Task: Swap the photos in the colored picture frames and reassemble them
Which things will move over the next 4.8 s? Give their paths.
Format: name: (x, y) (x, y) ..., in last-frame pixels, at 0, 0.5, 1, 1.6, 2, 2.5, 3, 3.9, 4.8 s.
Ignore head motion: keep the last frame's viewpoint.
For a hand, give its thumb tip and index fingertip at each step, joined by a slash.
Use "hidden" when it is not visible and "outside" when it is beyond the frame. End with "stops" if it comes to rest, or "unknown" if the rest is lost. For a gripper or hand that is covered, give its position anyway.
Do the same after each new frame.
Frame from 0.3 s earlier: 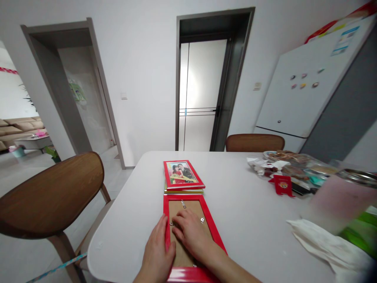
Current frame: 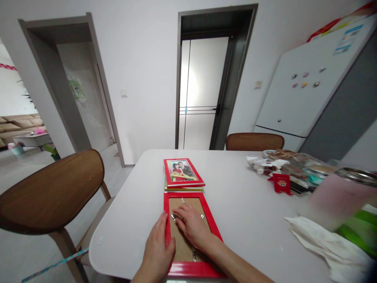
large red picture frame: (190, 232) (190, 231) (193, 233) (204, 244) (203, 239) (216, 239) (214, 236) stops
brown backing board with stand: (188, 232) (188, 232) (188, 232) (198, 231) (148, 235) (143, 235) stops
purple wedding photo with cream paper back: hidden hidden hidden hidden (199, 233) (208, 231) (178, 221) (176, 229) (222, 234)
left hand: (170, 238)/(167, 215) (173, 243)/(169, 218) (173, 244)/(170, 218) (180, 232)/(174, 213) (134, 229)/(130, 218) (197, 263)/(189, 227) (173, 239)/(166, 214) (179, 270)/(190, 236) (207, 277)/(206, 240)
right hand: (181, 220)/(174, 218) (191, 237)/(186, 234) (190, 208)/(186, 201) (202, 232)/(195, 220) (219, 226)/(215, 211) (226, 223)/(224, 204) (228, 220)/(226, 207) (193, 225)/(189, 208) (229, 217)/(217, 202)

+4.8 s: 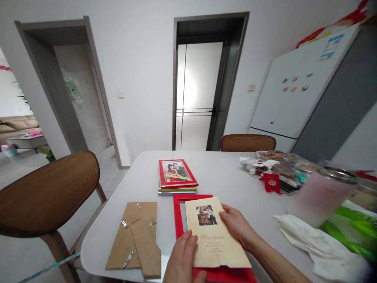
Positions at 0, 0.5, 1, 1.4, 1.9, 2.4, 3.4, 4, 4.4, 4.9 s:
large red picture frame: (206, 234) (206, 234) (206, 234) (206, 234) (206, 234) (206, 234) (197, 226) (193, 227) stops
brown backing board with stand: (136, 234) (136, 234) (136, 234) (136, 234) (136, 232) (196, 233) (196, 228) stops
purple wedding photo with cream paper back: (212, 232) (208, 229) (199, 227) (196, 227) (198, 227) (198, 227) hidden hidden hidden hidden
left hand: (196, 274)/(196, 238) (194, 279)/(194, 244) outside/(196, 262) (197, 282)/(197, 255) (112, 276)/(123, 249) (185, 269)/(186, 246) (191, 279)/(186, 261) stops
right hand: (218, 215)/(208, 201) (211, 211)/(203, 200) (206, 207)/(206, 206) (207, 217)/(203, 211) (136, 275)/(138, 245) (217, 256)/(205, 239) (207, 223)/(202, 214) (205, 251)/(195, 247) (202, 261)/(191, 254) (177, 224)/(175, 228)

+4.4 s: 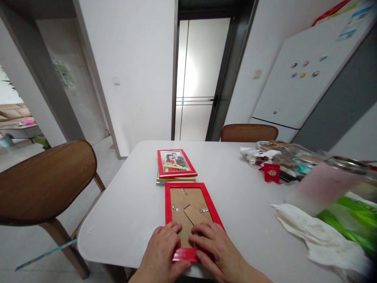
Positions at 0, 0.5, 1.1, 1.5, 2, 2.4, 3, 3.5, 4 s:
large red picture frame: (192, 218) (191, 218) (193, 218) (196, 217) (246, 217) (255, 214) (239, 203) stops
brown backing board with stand: (191, 215) (191, 215) (191, 215) (195, 215) (230, 209) hidden hidden hidden hidden
purple wedding photo with cream paper back: hidden hidden hidden hidden hidden (255, 212) (239, 201) stops
left hand: (187, 265)/(182, 250) (188, 266)/(182, 251) (184, 265)/(181, 250) (192, 258)/(186, 241) unknown
right hand: (199, 249)/(188, 242) (175, 213)/(172, 217) (183, 187)/(185, 188) (220, 193)/(212, 194) (230, 214)/(222, 216) (263, 201)/(260, 192) (234, 185)/(233, 178) (187, 173)/(186, 170) (179, 168)/(185, 154)

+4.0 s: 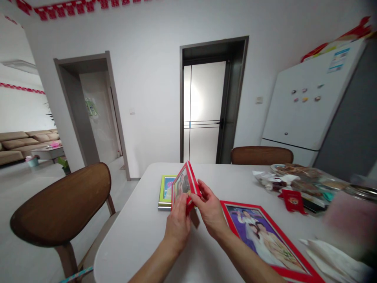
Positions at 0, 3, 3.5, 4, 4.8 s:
smaller red picture frame: (186, 189) (189, 250) stops
smaller brown backing board with stand: (194, 217) (188, 248) stops
left hand: (186, 214)/(186, 195) outside/(180, 270) outside outside outside
right hand: (193, 193)/(197, 180) (261, 249)/(255, 238) (203, 236)/(198, 241) (202, 232)/(199, 236) (183, 221)/(181, 220)

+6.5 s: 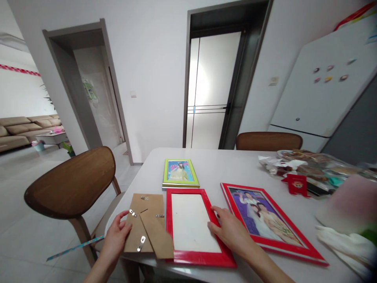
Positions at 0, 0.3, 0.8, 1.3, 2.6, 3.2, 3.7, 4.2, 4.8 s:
smaller red picture frame: (194, 224) (198, 224) (203, 223) (202, 229) (201, 228) (201, 228) (201, 228) (201, 228) (199, 224)
smaller brown backing board with stand: (147, 223) (146, 227) (142, 222) (142, 222) (142, 222) (142, 222) (142, 222) (141, 225) (198, 222)
photo of couple with red dress: (193, 222) (193, 222) (188, 205) (167, 223) (206, 226) (199, 222) (197, 226) (200, 226) hidden
left hand: (135, 220)/(131, 212) (134, 222)/(131, 209) (192, 233)/(198, 207) (150, 237)/(148, 222) (181, 229)/(173, 210) (185, 256)/(187, 233) (168, 262)/(172, 230) (130, 255)/(134, 232) (192, 252)/(190, 233)
right hand: (212, 219)/(211, 207) (217, 217)/(213, 200) (212, 210)/(215, 192) (218, 220)/(215, 209) (213, 212)/(205, 198) (208, 205)/(201, 195) (204, 206)/(205, 198) (150, 254)/(147, 225) (218, 246)/(207, 228)

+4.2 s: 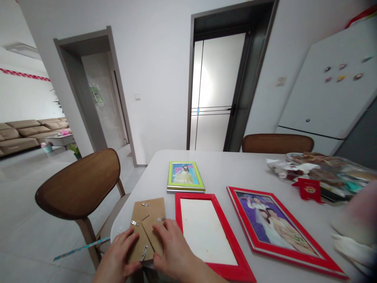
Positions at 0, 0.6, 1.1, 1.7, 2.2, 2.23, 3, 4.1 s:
smaller brown backing board with stand: (147, 229) (205, 226) stops
left hand: (135, 258)/(139, 235) (198, 258)/(196, 238) (208, 276)/(201, 254) (206, 275)/(199, 259) (203, 277)/(198, 261) stops
right hand: (156, 258)/(152, 229) (225, 252)/(214, 233) (220, 222)/(214, 222) (223, 235)/(218, 221) (219, 217)/(216, 222) (219, 217)/(216, 222) (223, 225)/(218, 228) (207, 258)/(200, 260)

